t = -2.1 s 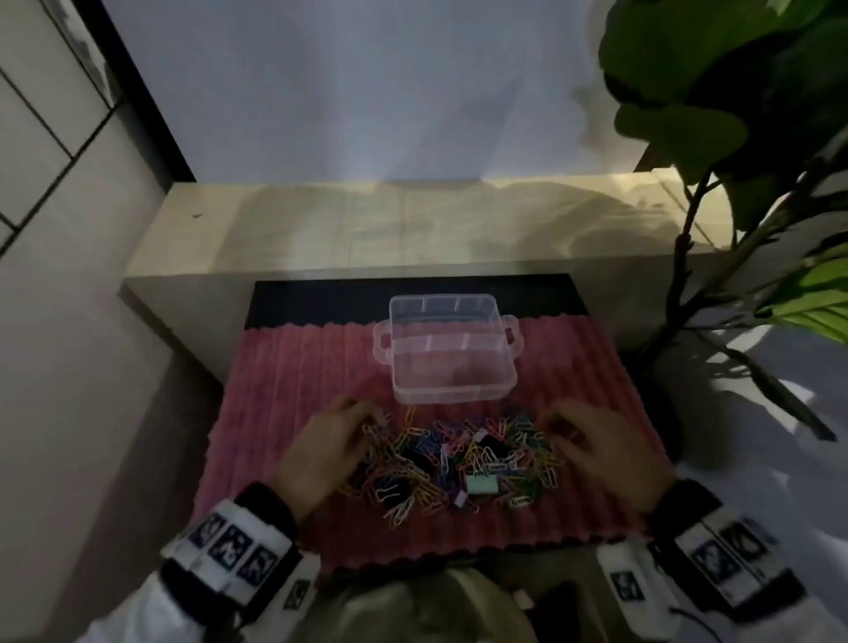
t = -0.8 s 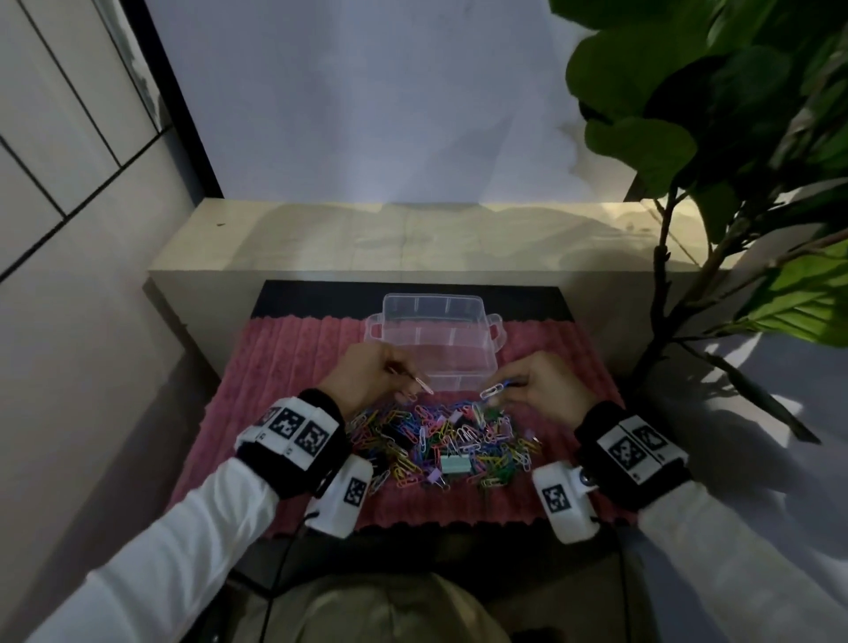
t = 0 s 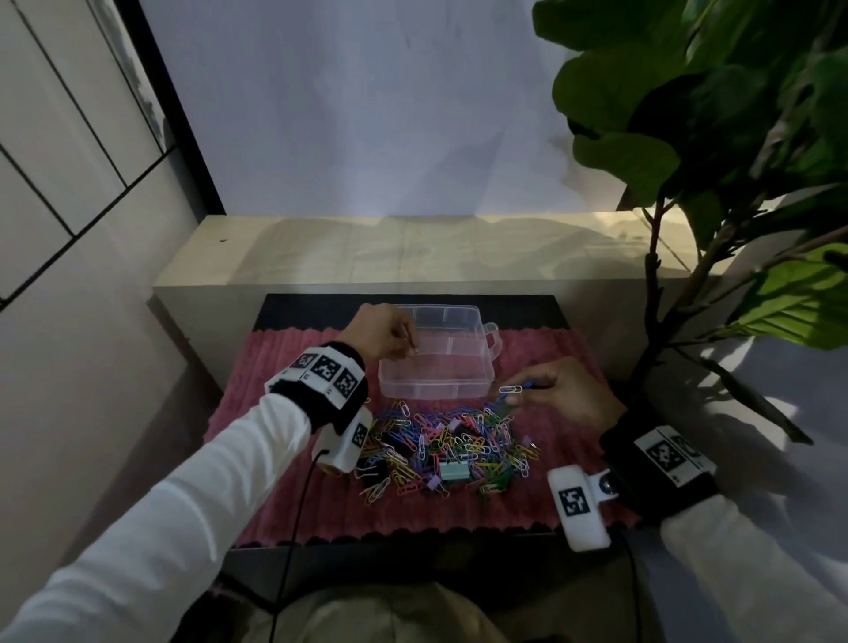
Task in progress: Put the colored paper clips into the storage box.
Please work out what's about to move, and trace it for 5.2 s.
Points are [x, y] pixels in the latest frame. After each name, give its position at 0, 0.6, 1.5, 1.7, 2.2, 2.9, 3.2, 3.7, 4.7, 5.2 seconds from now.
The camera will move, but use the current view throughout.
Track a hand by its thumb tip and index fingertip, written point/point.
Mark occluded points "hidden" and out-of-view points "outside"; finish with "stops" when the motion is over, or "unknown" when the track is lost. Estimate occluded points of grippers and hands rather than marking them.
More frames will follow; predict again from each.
pink paper clip: [411, 341] [412, 390] [412, 390] hidden hidden hidden hidden hidden hidden hidden
bunch of blue, white and green paper clips: [511, 391] [510, 390] [549, 392] [516, 363] [458, 348] [450, 367] [450, 367] [450, 367] hidden hidden
bunch of red, yellow and white paper clips: hidden hidden hidden hidden hidden [335, 414] [351, 395] [412, 344] hidden hidden
left hand: [408, 347]/[415, 346] [359, 378]/[361, 377] [342, 443]/[353, 431] [353, 435]/[360, 418] [358, 434]/[366, 417] [337, 413]/[336, 409] [354, 391]/[355, 389] [409, 349]/[425, 339] [324, 450]/[337, 438] [373, 437]/[383, 400]
right hand: [508, 401]/[498, 386] [504, 400]/[496, 394] [546, 403]/[536, 392] [511, 370]/[505, 365] [457, 352]/[452, 348] [481, 330]/[477, 332] [510, 427]/[505, 424] [491, 481]/[494, 439] [485, 346]/[486, 341] [460, 335]/[451, 335]

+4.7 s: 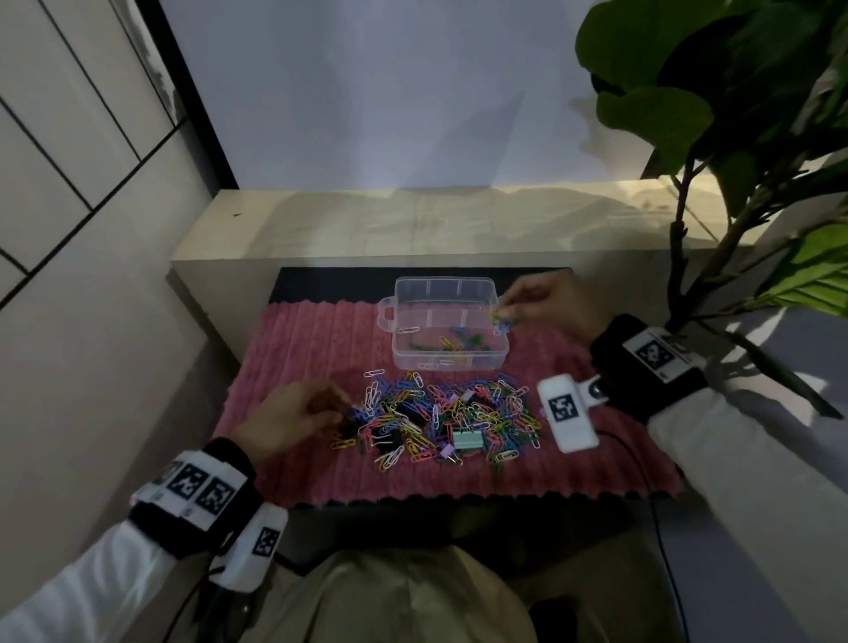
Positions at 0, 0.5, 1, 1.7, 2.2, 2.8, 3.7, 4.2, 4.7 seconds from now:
bunch of white and yellow paper clips: hidden hidden [372, 377] [427, 326] hidden hidden hidden hidden hidden
left hand: [340, 419]/[352, 407] [388, 408]/[397, 371] [370, 369]/[371, 361] [428, 318]/[432, 308] [383, 377]/[394, 371] [392, 424]/[403, 379] [407, 324]/[409, 319] [398, 318]/[421, 308] [337, 403]/[355, 386]
right hand: [499, 317]/[501, 312] [475, 306]/[465, 307] [515, 388]/[501, 385] [512, 408]/[506, 394] [509, 340]/[507, 330] [476, 299]/[467, 302] [488, 399]/[486, 394] [490, 420]/[487, 408] [501, 347]/[507, 342]

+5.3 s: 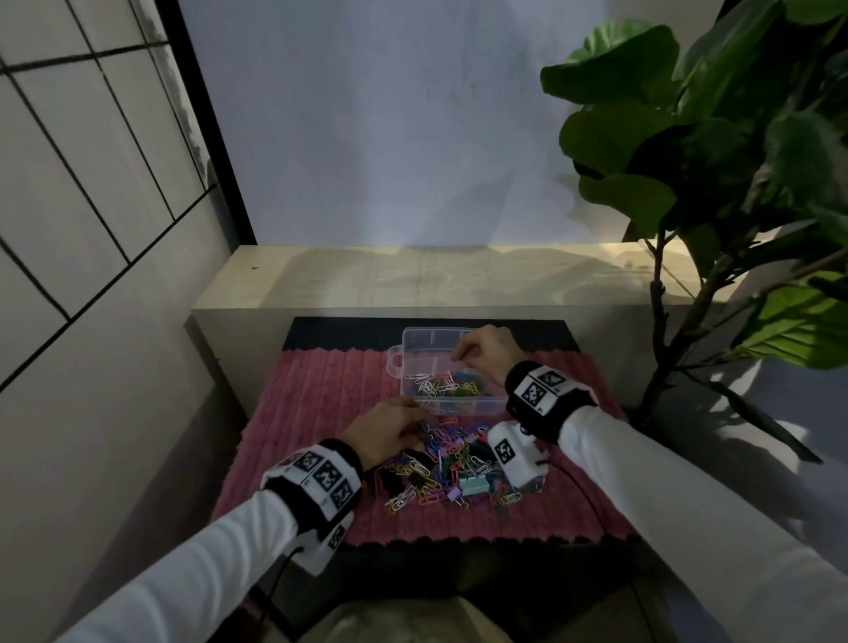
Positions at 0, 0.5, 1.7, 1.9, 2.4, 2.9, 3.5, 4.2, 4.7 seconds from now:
red paper clip: hidden hidden [500, 427] [488, 427] [479, 344] hidden hidden hidden hidden
left hand: [420, 443]/[436, 417] [429, 441]/[433, 431] [399, 360]/[413, 355] [393, 381]/[404, 380] [400, 422]/[399, 412] [406, 436]/[407, 421] [400, 441]/[405, 430] [406, 371]/[404, 362] [433, 372]/[444, 352]
right hand: [467, 357]/[453, 360] [469, 433]/[457, 432] [507, 434]/[502, 426] [493, 436]/[490, 428] [486, 353]/[477, 350] [521, 420]/[503, 413] [512, 419]/[509, 412] [493, 367]/[478, 368] [481, 497]/[464, 457]

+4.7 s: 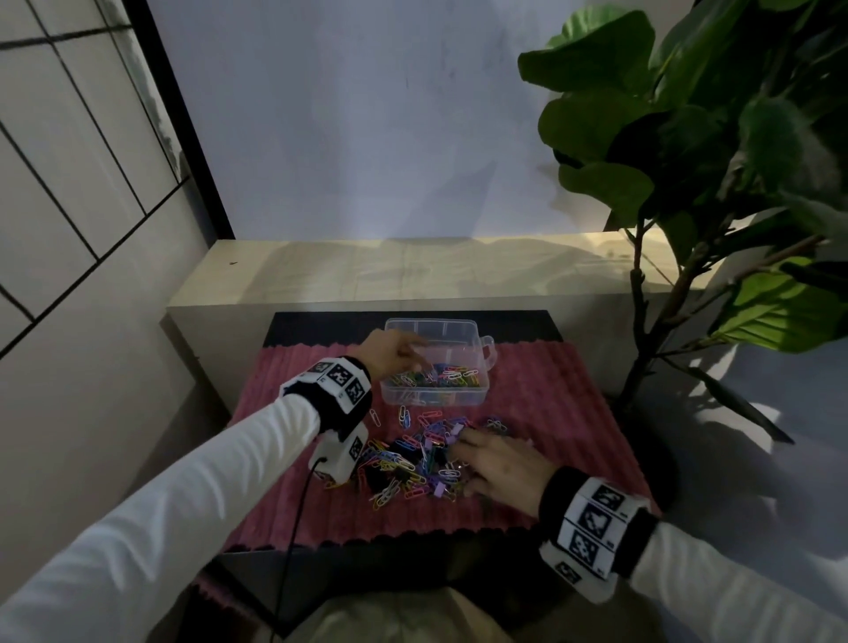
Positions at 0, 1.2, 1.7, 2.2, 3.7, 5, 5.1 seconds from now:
left hand: [416, 365]/[427, 345] [394, 456]/[403, 454] [385, 354]/[396, 350] [403, 353]/[414, 343] [384, 424]/[389, 419] [349, 398]/[365, 389] [347, 417]/[363, 408]
right hand: [465, 488]/[448, 449] [468, 349]/[463, 346] [454, 401]/[443, 398] [438, 433]/[429, 429] [514, 417]/[504, 411] [507, 409]/[507, 403] [505, 411]/[504, 404]

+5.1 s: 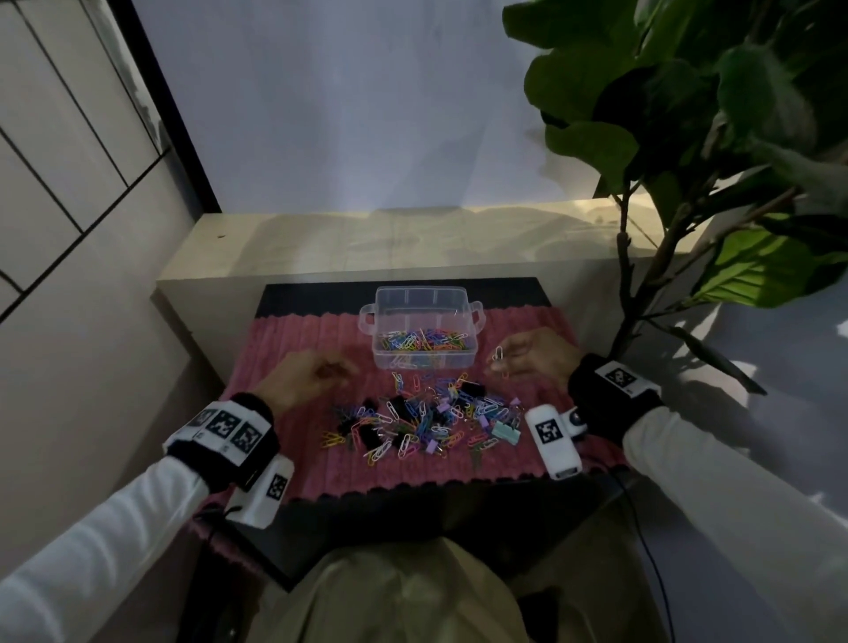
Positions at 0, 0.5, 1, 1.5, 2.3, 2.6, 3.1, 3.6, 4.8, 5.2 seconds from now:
bunch of pale paper clips: [498, 358] [470, 304] hidden hidden hidden hidden hidden hidden hidden hidden
bunch of blue and white paper clips: hidden hidden hidden hidden hidden hidden [502, 378] [495, 363] hidden hidden
left hand: [341, 381]/[356, 372] [319, 415]/[342, 394] [344, 421]/[354, 403] [381, 388]/[384, 382] [394, 371]/[388, 364] [402, 356]/[396, 360] [400, 319]/[400, 316] [351, 332]/[366, 332] [400, 439]/[414, 404] [398, 422]/[401, 407]
right hand: [494, 371]/[493, 364] [468, 318]/[464, 315] [463, 319]/[449, 317] [441, 390]/[429, 391] [504, 378]/[495, 376] [480, 418]/[488, 391] [500, 373]/[493, 368] [488, 360]/[484, 355] [500, 395]/[488, 394] [492, 432]/[464, 400]

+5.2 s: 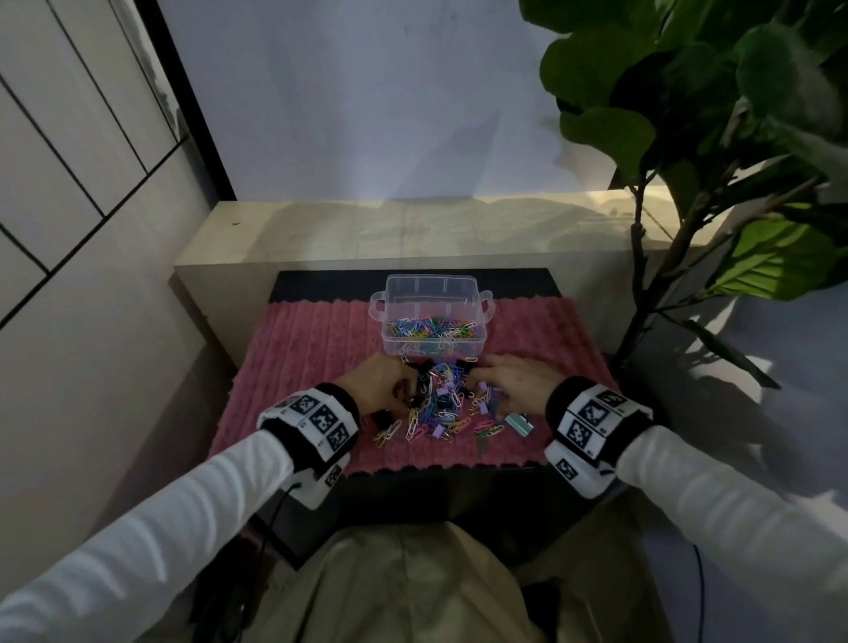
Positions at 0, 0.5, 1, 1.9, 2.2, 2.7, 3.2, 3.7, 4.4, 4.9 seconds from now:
bunch of pink and white paper clips: hidden hidden hidden hidden hidden hidden hidden hidden [388, 413] [390, 324]
left hand: [406, 407]/[409, 393] [414, 383]/[414, 380] [407, 384]/[410, 379] [400, 353]/[405, 352] [404, 338]/[408, 337] [424, 313]/[430, 304] [404, 322]/[424, 303] [424, 442]/[436, 393] [411, 406]/[412, 399] [399, 313]/[399, 312]
right hand: [498, 419]/[472, 387] [490, 386]/[489, 381] [490, 406]/[475, 385] [488, 342]/[487, 332] [458, 306]/[452, 301] [462, 419]/[443, 409] [446, 414]/[437, 408] [475, 351]/[475, 347] [459, 295]/[454, 291] [497, 344]/[486, 339]

